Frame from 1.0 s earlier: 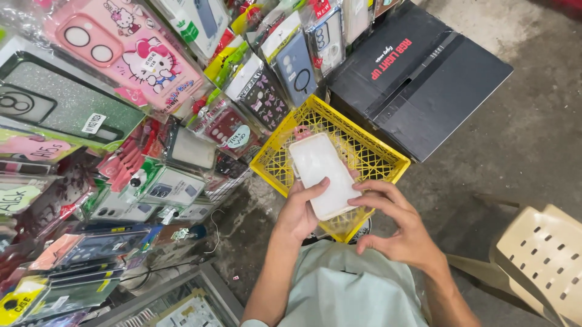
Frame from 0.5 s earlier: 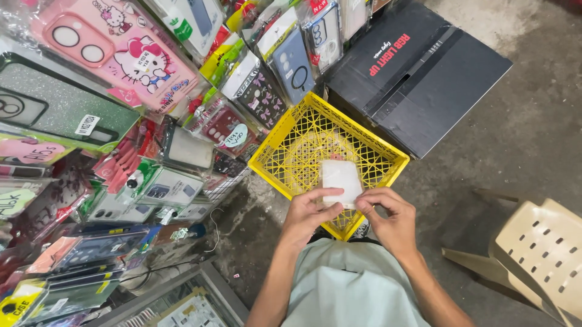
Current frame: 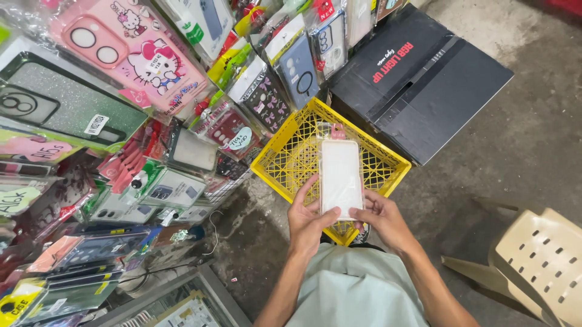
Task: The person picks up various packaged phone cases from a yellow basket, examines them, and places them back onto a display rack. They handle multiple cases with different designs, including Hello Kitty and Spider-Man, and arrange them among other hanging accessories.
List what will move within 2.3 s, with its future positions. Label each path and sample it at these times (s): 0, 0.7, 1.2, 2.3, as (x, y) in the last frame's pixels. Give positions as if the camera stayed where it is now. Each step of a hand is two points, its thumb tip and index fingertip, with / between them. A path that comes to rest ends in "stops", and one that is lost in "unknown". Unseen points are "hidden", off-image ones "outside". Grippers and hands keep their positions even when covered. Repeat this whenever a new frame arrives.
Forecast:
packaged cream-white phone case: (341, 176) (344, 185) (281, 161) (229, 135)
left hand: (338, 211)/(316, 175) (317, 213)/(317, 187) (265, 192)/(277, 185) (242, 154)/(227, 155)
right hand: (353, 213)/(347, 195) (350, 198)/(357, 161) (284, 169)/(294, 145) (249, 162)/(241, 135)

